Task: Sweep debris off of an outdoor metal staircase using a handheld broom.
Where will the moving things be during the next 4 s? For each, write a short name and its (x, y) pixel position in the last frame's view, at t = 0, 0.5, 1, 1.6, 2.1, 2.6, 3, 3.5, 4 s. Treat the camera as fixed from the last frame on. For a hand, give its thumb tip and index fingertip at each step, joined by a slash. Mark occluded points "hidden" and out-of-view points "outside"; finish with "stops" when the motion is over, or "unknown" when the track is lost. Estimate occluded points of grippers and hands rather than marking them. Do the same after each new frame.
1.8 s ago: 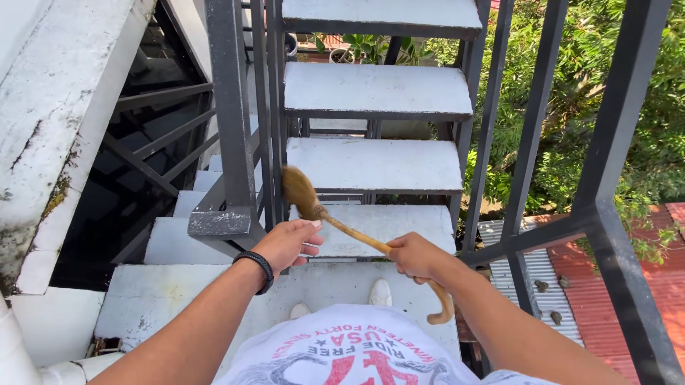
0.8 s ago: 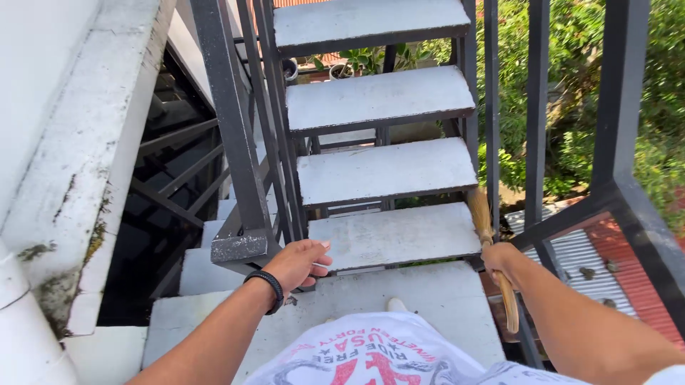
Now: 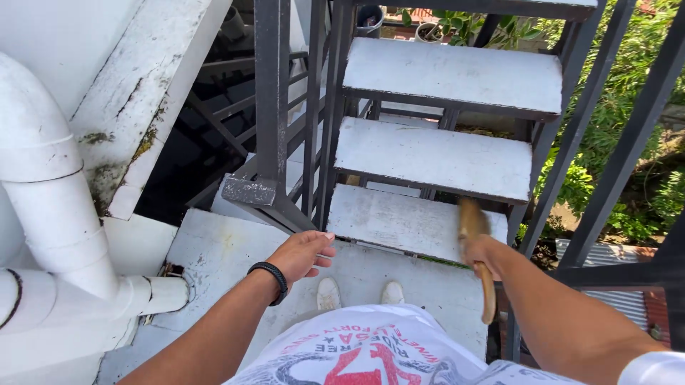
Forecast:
straw hand broom with hooked wooden handle: (477, 255) (478, 266) (372, 237) (344, 257) (363, 250) (496, 228) (338, 194) (480, 252) (435, 178)
left hand: (330, 236)/(332, 243) (299, 233)/(305, 239) (284, 217)/(292, 226) (293, 209)/(300, 217) (293, 199)/(301, 208) (287, 198)/(297, 207) (271, 191)/(282, 200) (291, 194)/(300, 203) (334, 209)/(338, 216)
right hand: (470, 261)/(469, 258) (474, 266)/(472, 270) (392, 252)/(393, 259) (378, 280)/(377, 281) (389, 273)/(389, 277) (502, 268)/(502, 262) (353, 217)/(356, 213) (482, 268)/(483, 277) (470, 197)/(463, 201)

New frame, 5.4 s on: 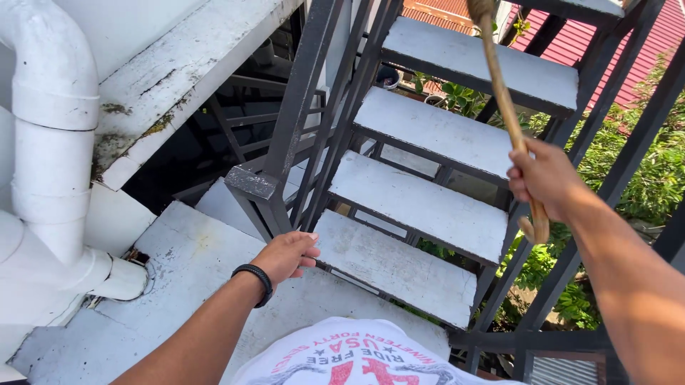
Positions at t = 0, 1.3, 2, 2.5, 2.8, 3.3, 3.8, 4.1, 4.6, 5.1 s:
straw hand broom with hooked wooden handle: (505, 104) (333, 310) (328, 321) (387, 252) (333, 272) (580, 271) (528, 328) (584, 217) (504, 342) outside
left hand: (314, 236)/(316, 243) (245, 290)/(255, 293) (244, 304)/(253, 305) (242, 306)/(251, 307) (268, 311)/(275, 312) (310, 306)/(312, 310) (374, 286)/(369, 291) (420, 274)/(411, 282) (449, 260)/(438, 268) (410, 273)/(401, 281)
right hand: (512, 152)/(505, 155) (380, 339)/(374, 324) (364, 356)/(363, 353) (420, 360)/(421, 324) outside/(408, 352) (568, 344)/(560, 344) (540, 315)/(528, 308) (581, 249)/(571, 250) (506, 349)/(508, 359) outside

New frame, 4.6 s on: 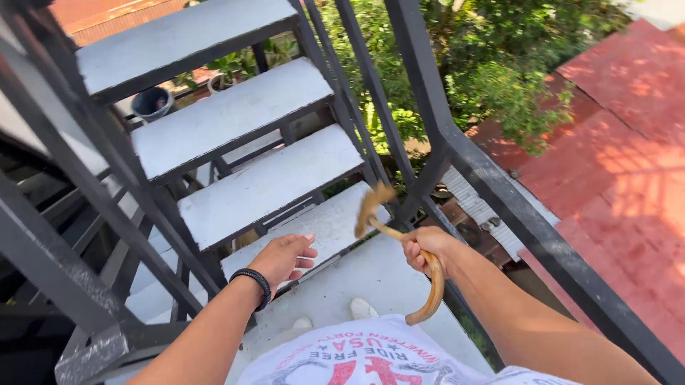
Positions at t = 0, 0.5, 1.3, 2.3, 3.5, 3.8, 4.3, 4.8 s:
straw hand broom with hooked wooden handle: (398, 235) (398, 365) outside outside outside outside outside outside
left hand: (310, 236)/(313, 246) (296, 278)/(299, 286) outside outside outside outside outside outside
right hand: (403, 237)/(409, 243) outside outside outside outside outside outside outside

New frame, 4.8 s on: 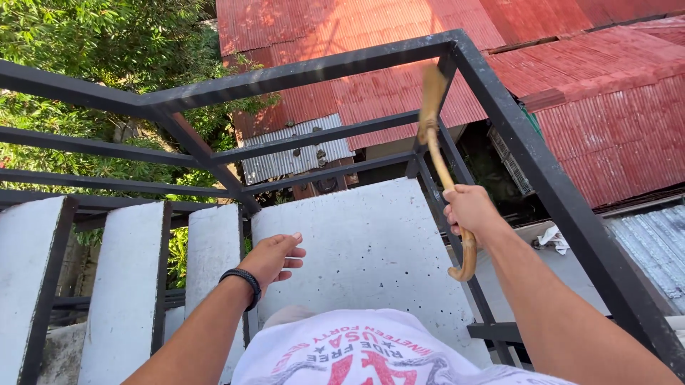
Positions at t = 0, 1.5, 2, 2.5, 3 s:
straw hand broom with hooked wooden handle: (442, 169) (400, 151) (409, 225) (397, 331) (322, 137)
left hand: (297, 236)/(301, 244) (322, 125)/(320, 137) (342, 167)/(340, 179) (339, 185)/(340, 195) (287, 143)/(290, 156)
right hand: (446, 193)/(441, 196) (405, 167)/(400, 170) (411, 240)/(403, 245) (358, 361)/(375, 364) (309, 154)/(315, 159)

